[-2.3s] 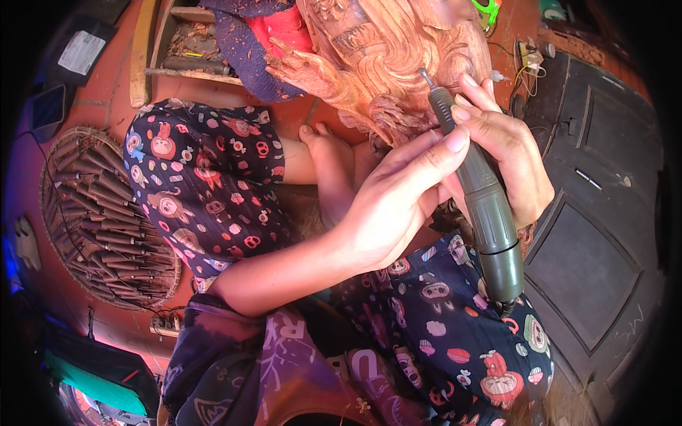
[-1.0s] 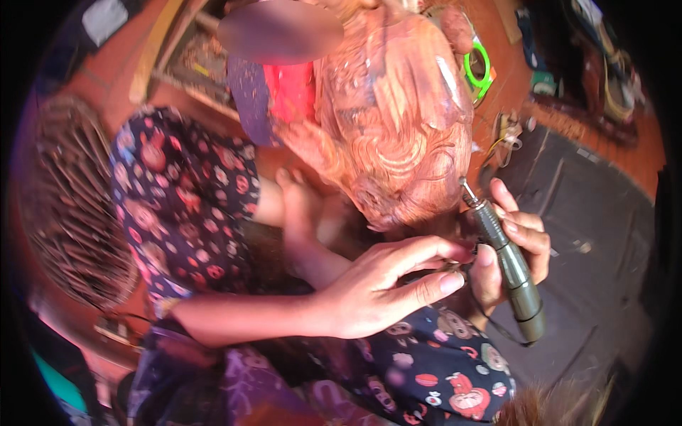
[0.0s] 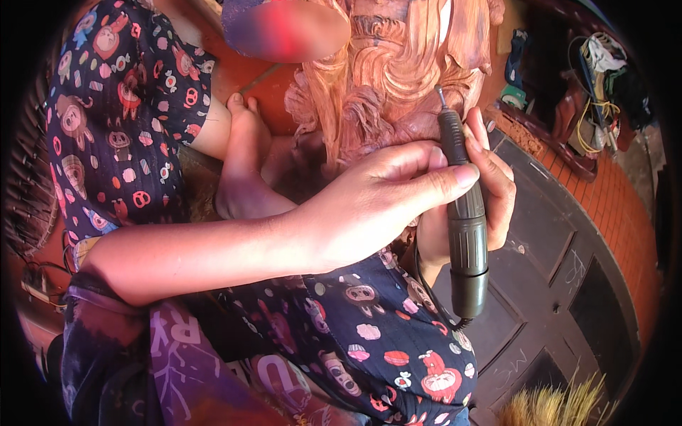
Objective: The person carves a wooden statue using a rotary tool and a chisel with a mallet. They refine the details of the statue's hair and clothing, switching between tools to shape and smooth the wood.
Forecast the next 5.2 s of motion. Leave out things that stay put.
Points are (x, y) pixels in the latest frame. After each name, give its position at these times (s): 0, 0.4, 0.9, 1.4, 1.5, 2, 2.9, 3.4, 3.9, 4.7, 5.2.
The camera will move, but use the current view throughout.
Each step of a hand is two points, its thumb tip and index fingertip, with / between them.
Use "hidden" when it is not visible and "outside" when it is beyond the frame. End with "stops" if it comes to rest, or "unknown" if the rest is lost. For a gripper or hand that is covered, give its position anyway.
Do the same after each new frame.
dark green rotary carving tool: (467, 208) (463, 204) (461, 193) (457, 194) (457, 196) (465, 195) (452, 201) (457, 199) (446, 203) (429, 196) (429, 194)
left hand: (466, 171)/(479, 189) (467, 144)/(492, 177) (458, 141)/(478, 144) (457, 143)/(478, 145) (459, 145)/(480, 148) (468, 143)/(487, 163) (449, 153)/(469, 153) (459, 151)/(483, 153) (444, 151)/(467, 160) (414, 135)/(436, 159) (413, 136)/(436, 151)
right hand: (441, 151)/(475, 142) (444, 141)/(475, 139) (440, 132)/(475, 129) (429, 135)/(468, 129) (429, 137)/(467, 132) (444, 137)/(473, 134) (423, 144)/(459, 140) (432, 140)/(464, 138) (416, 145)/(454, 140) (390, 152)/(427, 127) (390, 151)/(426, 123)

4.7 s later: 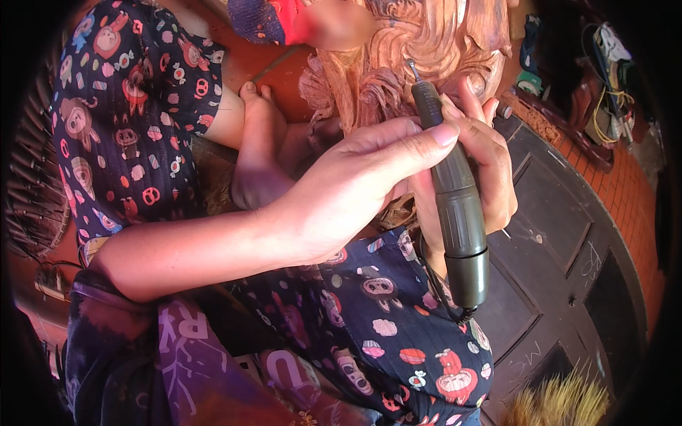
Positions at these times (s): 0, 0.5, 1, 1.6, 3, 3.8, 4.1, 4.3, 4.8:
dark green rotary carving tool: (455, 185) (455, 183) (477, 202) (466, 193) (466, 187) (466, 182) (465, 178) (466, 181) (470, 186)
left hand: (440, 121)/(461, 147) (438, 121)/(461, 138) (464, 154)/(489, 154) (445, 141)/(471, 148) (442, 133)/(470, 140) (443, 126)/(472, 132) (440, 121)/(468, 126) (445, 125)/(472, 127) (449, 130)/(482, 138)
right hand: (413, 138)/(451, 112) (413, 137)/(451, 108) (439, 148)/(479, 131) (419, 148)/(464, 122) (431, 138)/(460, 105) (429, 124)/(454, 99) (425, 119)/(455, 93) (428, 122)/(454, 98) (433, 127)/(459, 103)

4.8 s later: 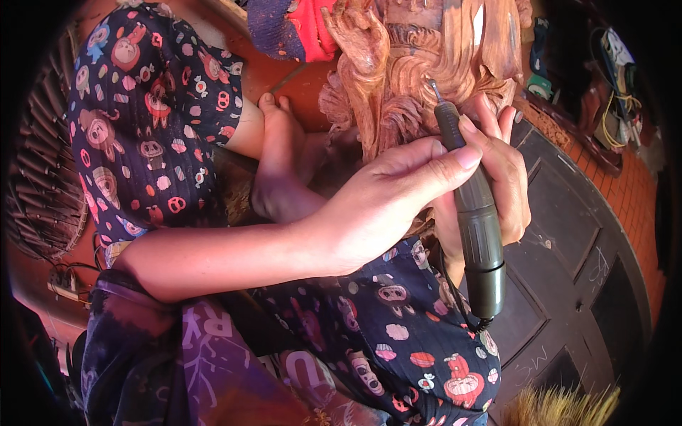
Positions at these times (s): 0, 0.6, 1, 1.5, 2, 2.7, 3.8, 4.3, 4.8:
right hand: (444, 148)/(469, 125) (437, 140)/(465, 118) (438, 146)/(465, 124) (435, 146)/(465, 119) (436, 155)/(471, 125) (448, 150)/(476, 128) (431, 154)/(467, 122) (443, 163)/(480, 129) (438, 158)/(481, 124)

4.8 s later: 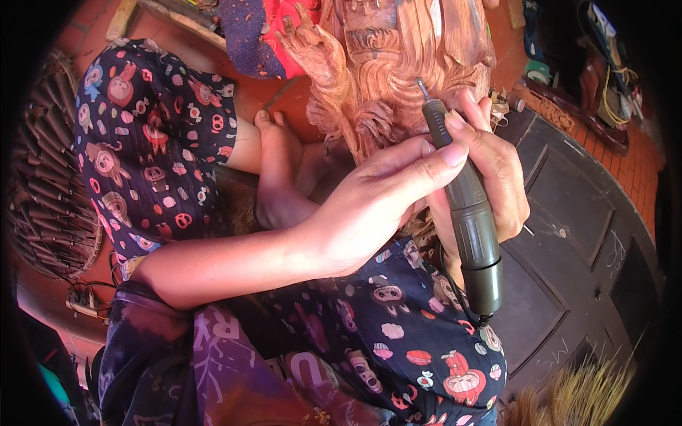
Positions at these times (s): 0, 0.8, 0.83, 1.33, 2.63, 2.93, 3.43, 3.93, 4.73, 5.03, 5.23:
dark green rotary carving tool: (469, 200) (452, 211) (453, 210) (464, 198) (465, 202) (461, 205) (449, 204) (465, 203) (450, 203) (448, 202) (456, 205)
left hand: (446, 147)/(469, 140) (434, 161)/(462, 148) (435, 159)/(464, 147) (446, 137)/(475, 138) (444, 141)/(470, 146) (442, 146)/(470, 150) (422, 145)/(452, 142) (445, 144)/(474, 146) (426, 147)/(457, 147) (420, 146)/(452, 146) (432, 145)/(463, 147)
right hand: (418, 157)/(456, 117) (410, 166)/(446, 127) (411, 165)/(447, 125) (420, 152)/(461, 107) (419, 156)/(457, 117) (415, 160)/(454, 119) (404, 157)/(437, 122) (420, 157)/(457, 116) (403, 158)/(437, 122) (401, 155)/(432, 119) (410, 155)/(445, 121)

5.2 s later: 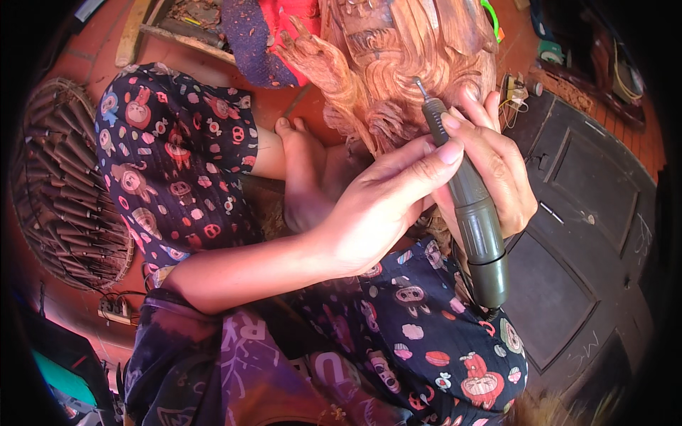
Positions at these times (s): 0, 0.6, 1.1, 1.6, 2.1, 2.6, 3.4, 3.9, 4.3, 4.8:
dark green rotary carving tool: (472, 198) (467, 198) (461, 194) (477, 197) (488, 193) (481, 197) stops
left hand: (442, 139)/(476, 138) (436, 144)/(471, 144) (425, 134)/(458, 155) (438, 139)/(473, 134) (453, 132)/(483, 134) (447, 137)/(482, 128) (447, 141)/(478, 131) (444, 134)/(475, 126) stops
right hand: (422, 151)/(452, 114) (416, 154)/(444, 115) (410, 151)/(435, 109) (425, 150)/(452, 113) (436, 145)/(467, 104) (431, 150)/(460, 110) (434, 156)/(461, 112) (434, 150)/(459, 109) (432, 147)/(460, 111) (433, 153)/(458, 112)

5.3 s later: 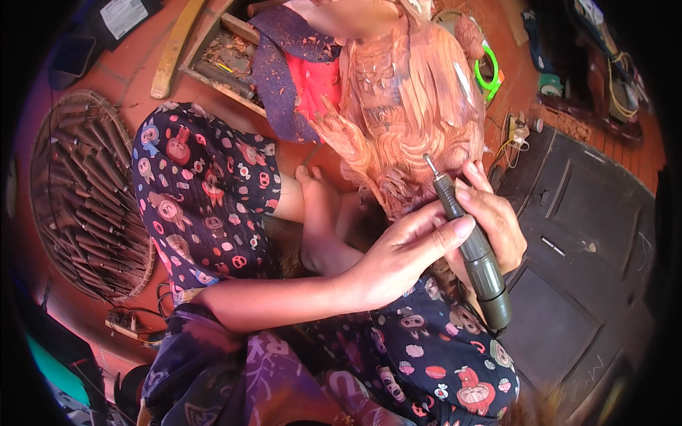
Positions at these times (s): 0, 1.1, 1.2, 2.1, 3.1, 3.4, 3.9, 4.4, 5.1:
dark green rotary carving tool: (475, 250) (460, 240) (458, 237) (470, 246) (488, 236) (513, 226) (486, 229) (485, 210) (595, 146)
left hand: (459, 224)/(479, 215) (435, 204)/(465, 198) (433, 198)/(464, 193) (450, 218)/(470, 208) (466, 216)/(479, 199) (491, 205)/(505, 187) (466, 209)/(473, 191) (469, 187)/(467, 168) (517, 262)/(526, 193)
right hand: (436, 229)/(464, 188) (416, 213)/(440, 174) (415, 212)/(437, 172) (473, 270)/(480, 207) (493, 131)/(487, 107) (510, 120)/(504, 87) (479, 121)/(471, 106) (465, 115)/(457, 100) (586, 153)/(592, 148)

